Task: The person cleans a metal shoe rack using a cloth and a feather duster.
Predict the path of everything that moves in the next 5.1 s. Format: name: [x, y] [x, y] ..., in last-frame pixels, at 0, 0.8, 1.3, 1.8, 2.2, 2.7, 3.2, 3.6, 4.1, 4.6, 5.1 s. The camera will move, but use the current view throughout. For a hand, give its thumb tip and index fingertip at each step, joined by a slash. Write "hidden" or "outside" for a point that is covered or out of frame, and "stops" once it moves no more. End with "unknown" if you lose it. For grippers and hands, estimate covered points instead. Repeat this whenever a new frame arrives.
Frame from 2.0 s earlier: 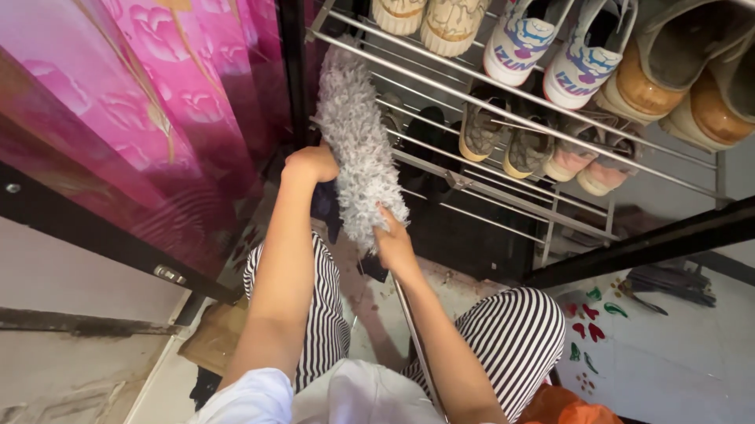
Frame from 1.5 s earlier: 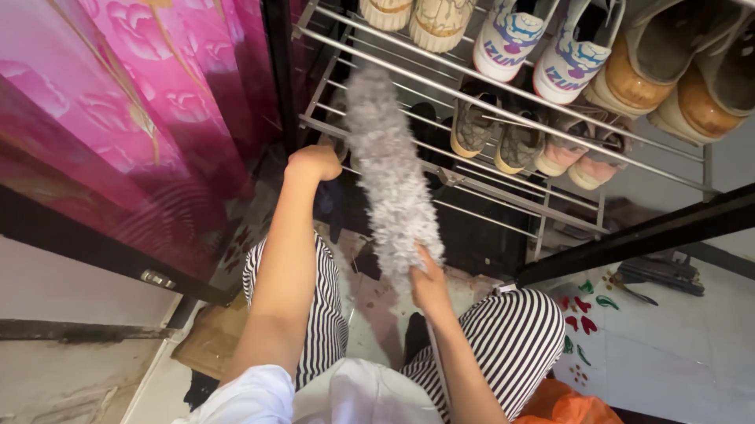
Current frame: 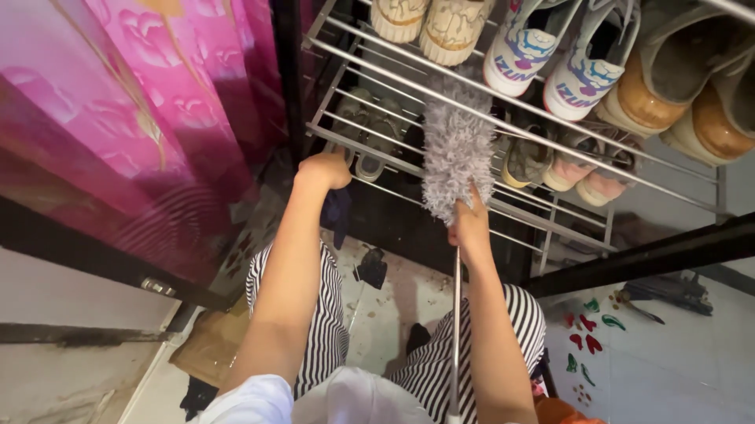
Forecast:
gray fluffy duster with metal handle: [458, 159] [371, 131] [425, 142] [379, 137] [378, 143] [415, 151] [374, 154] [389, 169] [433, 186] [414, 196] [433, 212]
dark blue cloth: [336, 212] [337, 211] [336, 210] [337, 211] [340, 212] [339, 210] [339, 213] [346, 212] [363, 215] [371, 216] [385, 219]
left hand: [339, 173]/[338, 143] [340, 173]/[336, 144] [336, 172]/[336, 138] [338, 172]/[337, 142] [343, 173]/[341, 143] [342, 170]/[336, 142] [345, 171]/[336, 138] [355, 171]/[348, 135] [366, 178]/[372, 141] [379, 177]/[379, 143] [402, 178]/[401, 168]
right hand: [457, 203]/[465, 178] [375, 183]/[377, 158] [425, 186]/[430, 162] [385, 197]/[388, 171] [389, 203]/[389, 178] [417, 201]/[424, 179] [384, 223]/[387, 195] [400, 239]/[404, 211] [434, 257]/[440, 232] [419, 275]/[423, 247] [432, 297]/[438, 266]

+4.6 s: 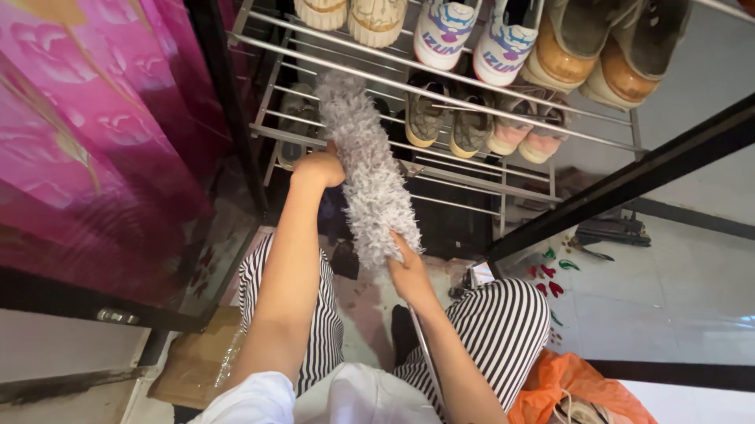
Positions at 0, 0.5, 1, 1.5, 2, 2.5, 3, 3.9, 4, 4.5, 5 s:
gray fluffy duster with metal handle: [369, 183] [390, 194] [421, 237] [449, 253] [524, 265] [461, 255] [472, 258] [495, 250] [498, 243] [432, 236] [455, 234]
dark blue cloth: [333, 211] [347, 211] [368, 212] [386, 210] [386, 213] [384, 213] [387, 212] stops
left hand: [333, 171]/[327, 137] [356, 168]/[354, 158] [378, 170]/[377, 150] [398, 180]/[411, 141] [397, 182]/[408, 143] [396, 183]/[407, 144] [398, 180]/[408, 148] stops
right hand: [388, 258]/[387, 230] [404, 276]/[404, 245] [439, 338]/[441, 306] [445, 341]/[453, 311] [502, 339]/[511, 315] [461, 346]/[467, 313] [462, 346]/[473, 316] [481, 308]/[494, 287] [483, 293]/[494, 275] [433, 293]/[440, 269] [441, 289]/[452, 270]

